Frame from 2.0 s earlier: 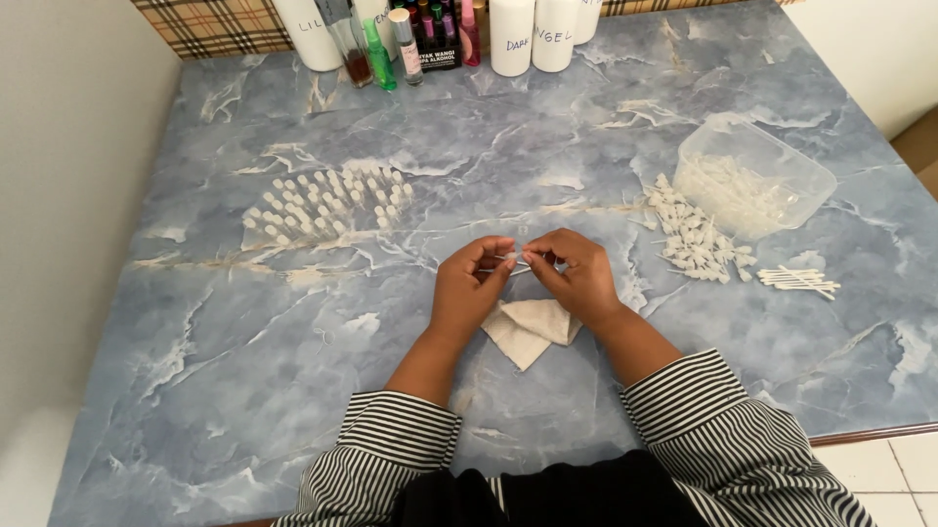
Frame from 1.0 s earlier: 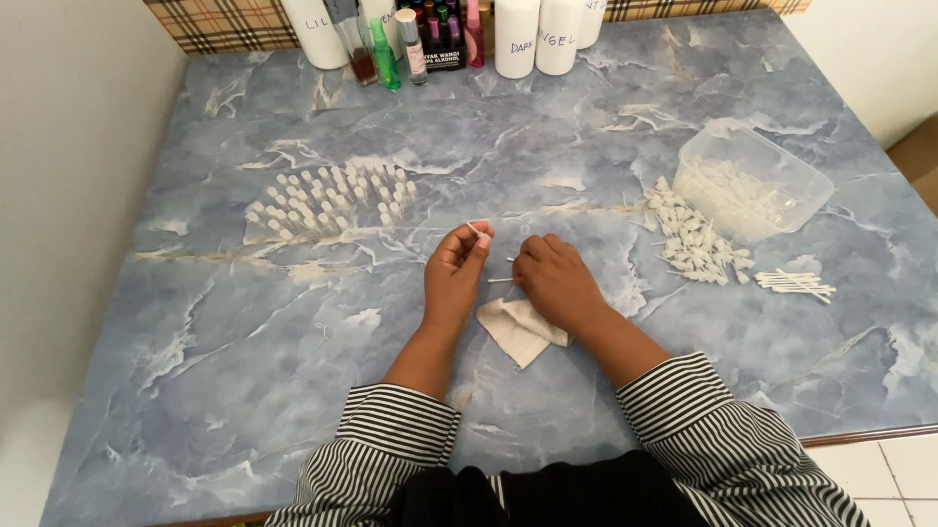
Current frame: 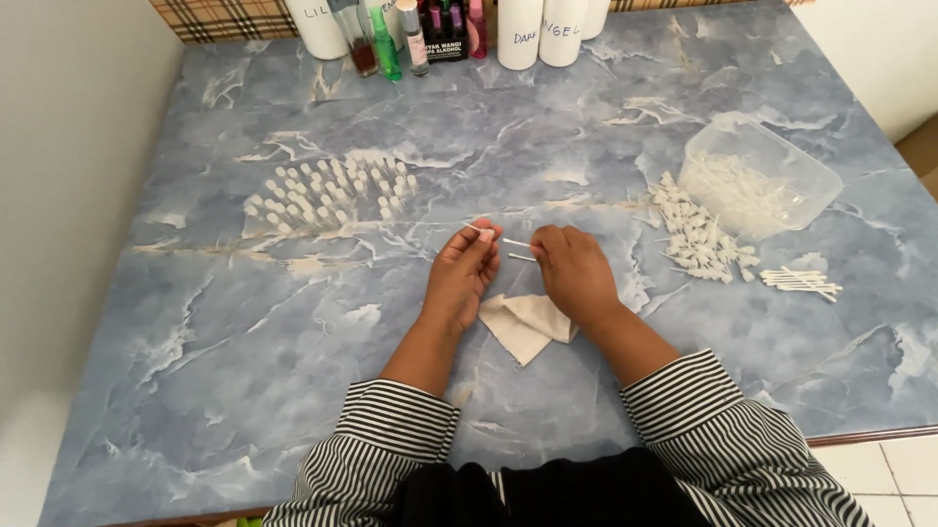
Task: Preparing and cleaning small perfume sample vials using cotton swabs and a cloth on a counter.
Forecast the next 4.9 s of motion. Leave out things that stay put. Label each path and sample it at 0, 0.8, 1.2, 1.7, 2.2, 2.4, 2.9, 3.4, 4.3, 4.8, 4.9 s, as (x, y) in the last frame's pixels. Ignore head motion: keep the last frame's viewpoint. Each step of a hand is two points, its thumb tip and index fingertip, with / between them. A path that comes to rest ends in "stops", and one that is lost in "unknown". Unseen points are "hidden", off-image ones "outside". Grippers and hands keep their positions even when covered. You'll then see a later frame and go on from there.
cream cloth: (525, 325) (525, 325) (525, 325) (525, 325) (525, 325) (523, 331) (532, 262) (534, 270) (540, 276) stops
white cotton swab: (520, 244) (519, 248) (519, 248) (521, 248) (514, 277) (522, 286) stops
white vial cap with applicator stem: (478, 228) (492, 238) (493, 238) (493, 237) (472, 223) (478, 223) (487, 223) (518, 252) hidden hidden hidden
left hand: (488, 235)/(487, 225) (507, 242)/(505, 232) (509, 241)/(505, 231) (508, 242)/(506, 231) (480, 228)/(479, 217) (483, 228)/(484, 217) (487, 233)/(485, 221) (523, 257)/(512, 243) (524, 252)/(514, 243) (526, 257)/(512, 243) (529, 261)/(513, 243)
right hand: (531, 245)/(542, 247) (526, 252)/(529, 252) (527, 250)/(525, 251) (527, 247)/(527, 249) (520, 273)/(517, 258) (507, 334)/(508, 303) (537, 247)/(539, 248) (521, 250)/(517, 240) (528, 241)/(525, 235) stops

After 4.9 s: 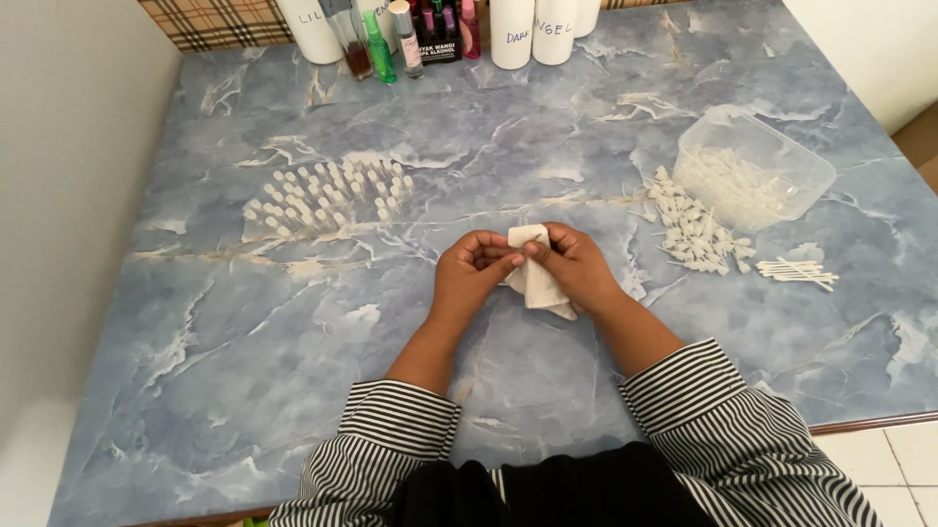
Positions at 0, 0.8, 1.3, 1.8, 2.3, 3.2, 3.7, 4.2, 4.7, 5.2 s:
cream cloth: (536, 275) (543, 292) (526, 335) (520, 343) stops
white vial cap with applicator stem: hidden (496, 231) (489, 225) (520, 238) (552, 205) (536, 210) (528, 213) (543, 204) (536, 207) (536, 201)
left hand: (524, 258)/(508, 241) (500, 240)/(491, 226) (493, 234)/(493, 217) (525, 248)/(522, 236) (526, 244)/(518, 202) (523, 236)/(525, 223) (522, 228)/(525, 205) (526, 222)/(518, 194) (531, 228)/(528, 208) (530, 225)/(528, 205)
right hand: (522, 243)/(519, 237) (517, 269)/(515, 271) (500, 298)/(500, 290) (521, 242)/(520, 232) (554, 206)/(559, 199) (527, 225)/(524, 221) (527, 225)/(528, 204) (547, 211)/(550, 197) (540, 215)/(545, 200) (534, 220)/(539, 200)

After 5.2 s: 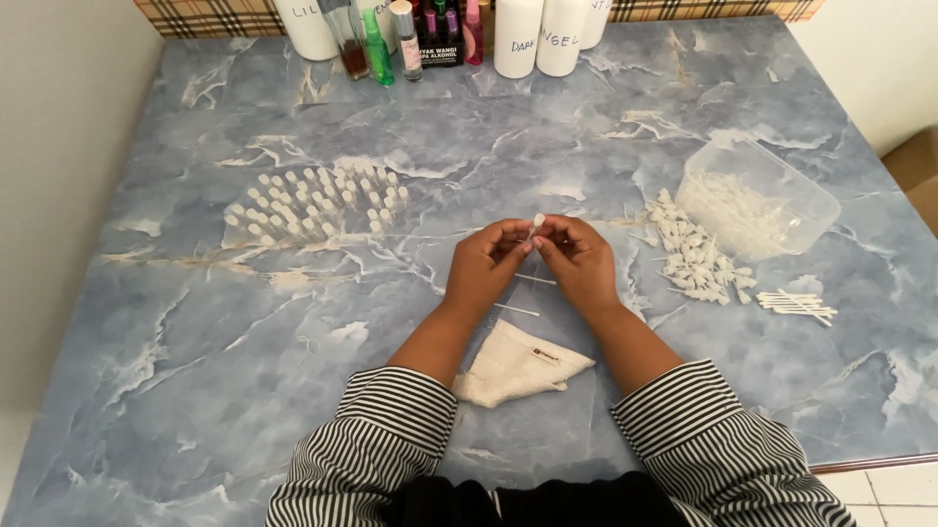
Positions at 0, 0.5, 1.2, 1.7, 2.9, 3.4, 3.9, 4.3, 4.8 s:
white vial cap with applicator stem: (538, 220) (546, 230) (529, 219) (519, 221) (352, 238) (346, 230) (346, 219) (345, 214) (333, 213)
small clear sample vial: (532, 234) (530, 234) (529, 234) (518, 237) (356, 255) (352, 246) (351, 232) (349, 225) (337, 223)
left hand: (531, 246)/(530, 225) (532, 243)/(527, 224) (530, 247)/(527, 223) (518, 246)/(515, 224) (347, 261)/(346, 234) (344, 269)/(335, 232) (348, 267)/(340, 231) (348, 262)/(339, 220) (343, 265)/(332, 223)
right hand: (534, 239)/(541, 219) (533, 241)/(537, 224) (534, 234)/(537, 226) (525, 236)/(528, 225) (371, 266)/(361, 240) (365, 267)/(358, 235) (362, 259)/(355, 227) (355, 256)/(347, 232) (355, 254)/(339, 232)

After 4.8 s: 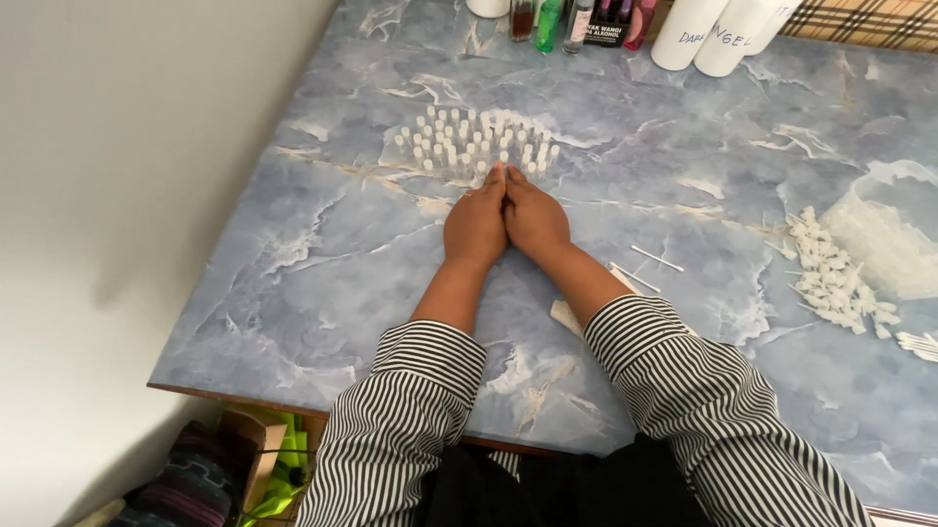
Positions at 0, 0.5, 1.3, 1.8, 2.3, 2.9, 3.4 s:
left hand: (497, 208)/(497, 166) (495, 205)/(498, 166) (505, 202)/(516, 187) (663, 236)/(683, 214) (685, 251)/(692, 227) (682, 260)/(695, 230) (681, 261)/(698, 229)
right hand: (509, 201)/(496, 177) (509, 199)/(496, 178) (510, 208)/(504, 203) (655, 250)/(650, 234) (674, 255)/(669, 241) (674, 263)/(670, 245) (676, 265)/(672, 245)

